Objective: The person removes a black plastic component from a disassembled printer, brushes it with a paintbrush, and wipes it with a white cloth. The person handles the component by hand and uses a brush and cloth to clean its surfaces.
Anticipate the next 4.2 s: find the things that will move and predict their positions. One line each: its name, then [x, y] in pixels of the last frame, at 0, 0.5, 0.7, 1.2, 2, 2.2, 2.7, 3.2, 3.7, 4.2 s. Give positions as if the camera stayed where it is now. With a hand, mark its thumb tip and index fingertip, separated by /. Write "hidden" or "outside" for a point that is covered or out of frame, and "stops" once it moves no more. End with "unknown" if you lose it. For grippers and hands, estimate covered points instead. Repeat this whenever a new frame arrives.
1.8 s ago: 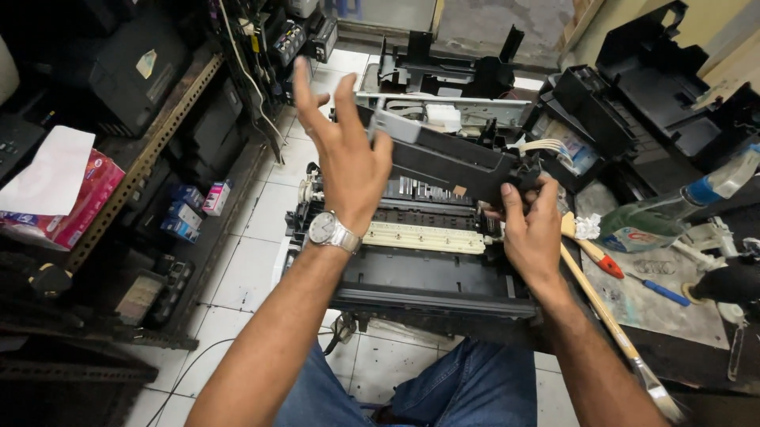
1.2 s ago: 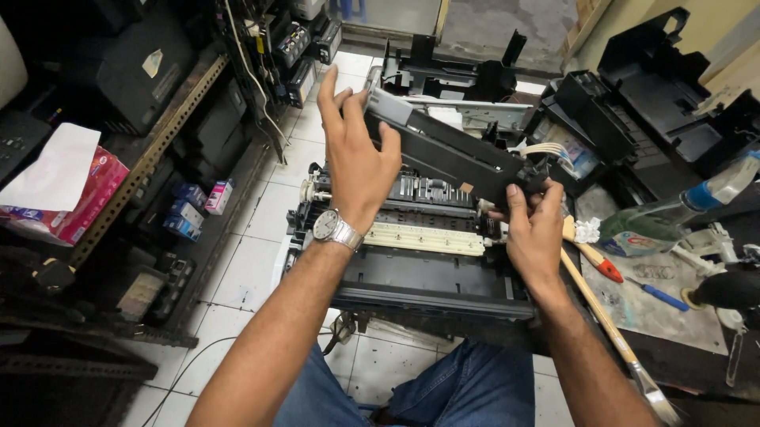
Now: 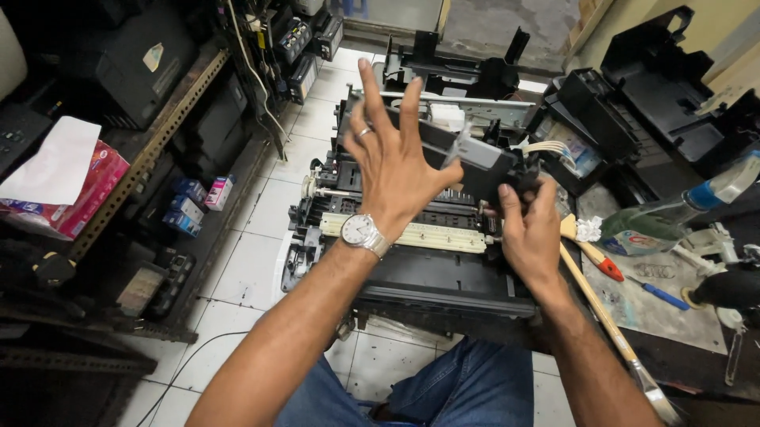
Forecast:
black plastic printer tray with gray slider: [442, 154] [448, 155] [452, 148] [464, 138] [451, 138] [459, 145] [464, 141] [430, 144] [450, 148] [469, 147]
left hand: [458, 167]/[414, 76] [373, 115]/[347, 65] [358, 113]/[337, 70] [396, 115]/[390, 87] [471, 141]/[368, 59] [391, 109]/[349, 65] [390, 108]/[382, 76] [458, 150]/[444, 118] [370, 111]/[360, 93] [417, 117]/[384, 98]
right hand: [502, 189]/[515, 188] [513, 188]/[526, 184] [525, 186]/[535, 183] [529, 189]/[539, 185] [520, 192]/[535, 187] [532, 188]/[546, 185] [534, 184]/[547, 181] [502, 179]/[514, 170] [529, 182]/[536, 175] [545, 176]/[554, 170]

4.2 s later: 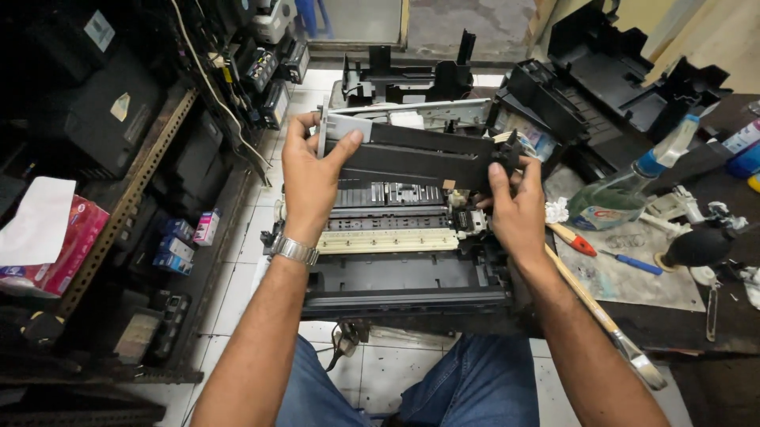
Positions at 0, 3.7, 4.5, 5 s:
black plastic printer tray with gray slider: [416, 152] [412, 157] [434, 166] [446, 160]
long wooden-handled paintbrush: [584, 294] hidden [507, 297] [508, 304]
left hand: [359, 131]/[327, 118] [357, 143]/[343, 135] [388, 169]/[378, 139] [392, 171]/[382, 136]

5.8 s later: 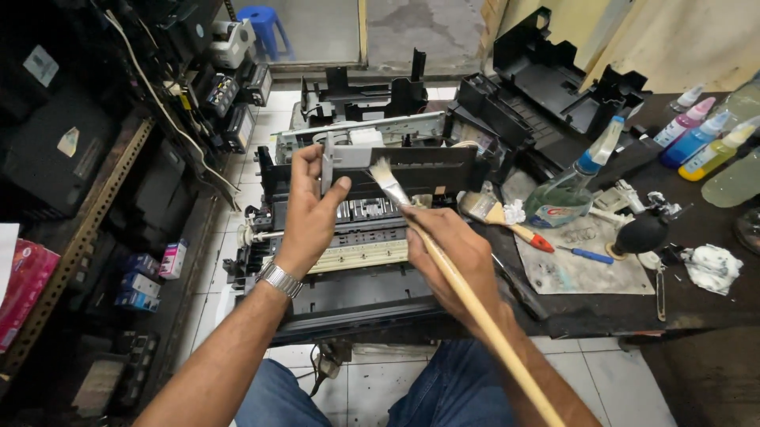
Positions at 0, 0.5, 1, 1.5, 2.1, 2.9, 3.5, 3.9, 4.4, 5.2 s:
black plastic printer tray with gray slider: [401, 171] [390, 165] [396, 165] [413, 171] [409, 167] [397, 162] [364, 164] [373, 174] [376, 164] [348, 153]
long wooden-handled paintbrush: [473, 302] [546, 293] [538, 300] [507, 283] [541, 252] [532, 241] [561, 223] [557, 215] [522, 266] [558, 267]
left hand: [349, 182]/[329, 152] [338, 178]/[321, 150] [340, 176]/[320, 148] [358, 185]/[342, 155] [354, 186]/[343, 159] [380, 196]/[376, 162] [371, 181]/[377, 183] [369, 192]/[383, 188] [366, 189]/[379, 190] [369, 193]/[370, 178]
right hand: [413, 230]/[407, 213] [511, 221]/[527, 201] [490, 232]/[483, 221] [489, 211]/[483, 198] [529, 190]/[534, 173] [479, 176]/[502, 152] [470, 198]/[469, 196] [454, 174]/[450, 169] [437, 192]/[438, 183] [487, 187]/[490, 174]

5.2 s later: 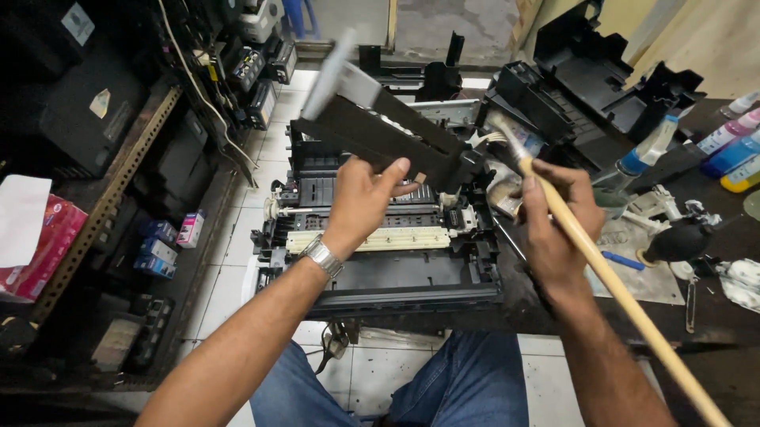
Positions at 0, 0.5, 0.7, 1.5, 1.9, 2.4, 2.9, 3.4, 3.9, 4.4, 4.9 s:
black plastic printer tray with gray slider: [386, 133] [370, 131] [368, 131] [385, 144] [384, 142] [391, 130] [382, 148] [402, 160] [413, 173] [420, 170] [415, 179]
long wooden-handled paintbrush: [600, 267] [604, 292] [581, 284] [532, 241] [527, 242] [556, 264] [538, 271] [533, 243] [625, 172] [545, 321] [575, 262]
left hand: [404, 175]/[404, 160] [374, 169]/[366, 154] [376, 162]/[360, 159] [390, 166]/[386, 158] [397, 160]/[378, 143] [388, 142]/[376, 142] [367, 145]/[368, 149] [389, 161]/[389, 164] [398, 169]/[401, 173] [401, 172]/[402, 175] [403, 178]/[404, 178]
right hand: [531, 178]/[535, 166] [524, 210]/[528, 201] [541, 205]/[546, 193] [467, 195]/[502, 163] [461, 200]/[494, 168] [416, 231]/[429, 199] [485, 272]/[483, 246] [481, 237]/[471, 226] [592, 145]/[588, 131] [466, 306]/[460, 283] [522, 238]/[524, 220]

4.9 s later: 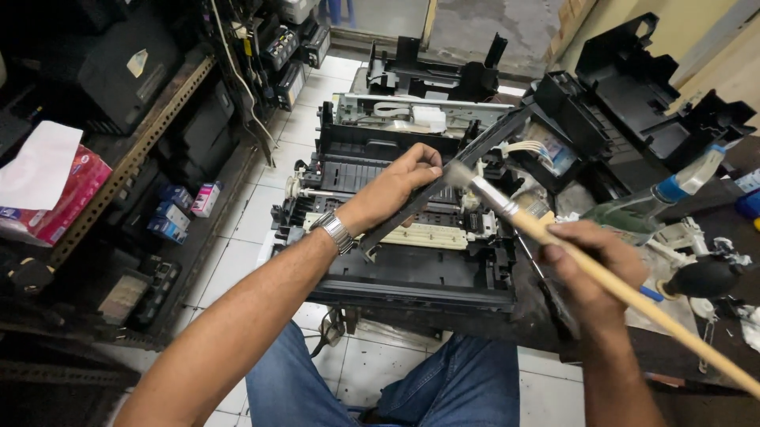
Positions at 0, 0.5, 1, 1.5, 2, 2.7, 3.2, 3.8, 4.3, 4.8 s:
black plastic printer tray with gray slider: [449, 174] [448, 174] [448, 173] [446, 162] [440, 163] [459, 128] [457, 169] [457, 185] [446, 164] [441, 169]
long wooden-handled paintbrush: [606, 279] [589, 287] [587, 268] [496, 331] [538, 284] [721, 280] [730, 258] [718, 252] [735, 269] [678, 266]
left hand: [437, 171]/[437, 172] [435, 168]/[435, 173] [433, 169]/[435, 174] [429, 160]/[430, 164] [428, 158]/[430, 161] [438, 192]/[438, 123] [420, 200]/[455, 132] [428, 204]/[462, 143] [428, 187]/[451, 123] [425, 196]/[475, 137]
right hand: [552, 248]/[557, 230] [551, 267]/[560, 251] [567, 236]/[576, 223] [471, 306]/[469, 289] [535, 246]/[544, 232] [620, 235]/[620, 223] [679, 246]/[658, 232] [688, 242]/[671, 226] [684, 205]/[703, 194] [619, 276]/[643, 288]

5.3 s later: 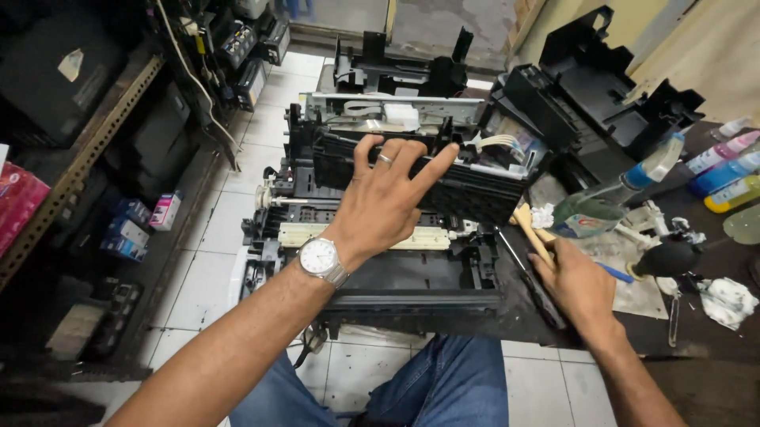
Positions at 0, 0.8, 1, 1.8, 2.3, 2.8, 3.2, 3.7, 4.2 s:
black plastic printer tray with gray slider: [422, 178] [424, 181] [429, 180] [427, 191] [446, 201] [475, 237] [458, 207] [439, 199] [468, 148]
small crumpled white cloth: [541, 216] [543, 202] [556, 193] [548, 198] [608, 210] [564, 217] [598, 200] [537, 225] hidden
left hand: [403, 198]/[451, 147] [408, 199]/[462, 154] [412, 197]/[465, 156] [423, 195]/[472, 171] [431, 186]/[495, 179] [468, 226]/[516, 225] [449, 197]/[494, 210] [440, 193]/[494, 209] [462, 190]/[504, 176]
right hand: [533, 258]/[555, 257] [536, 214]/[537, 204] [559, 193]/[567, 177] [547, 195]/[553, 191] [571, 210]/[562, 199] [525, 238]/[517, 223] [613, 194]/[565, 182] [521, 239]/[539, 219] [514, 228]/[530, 222]

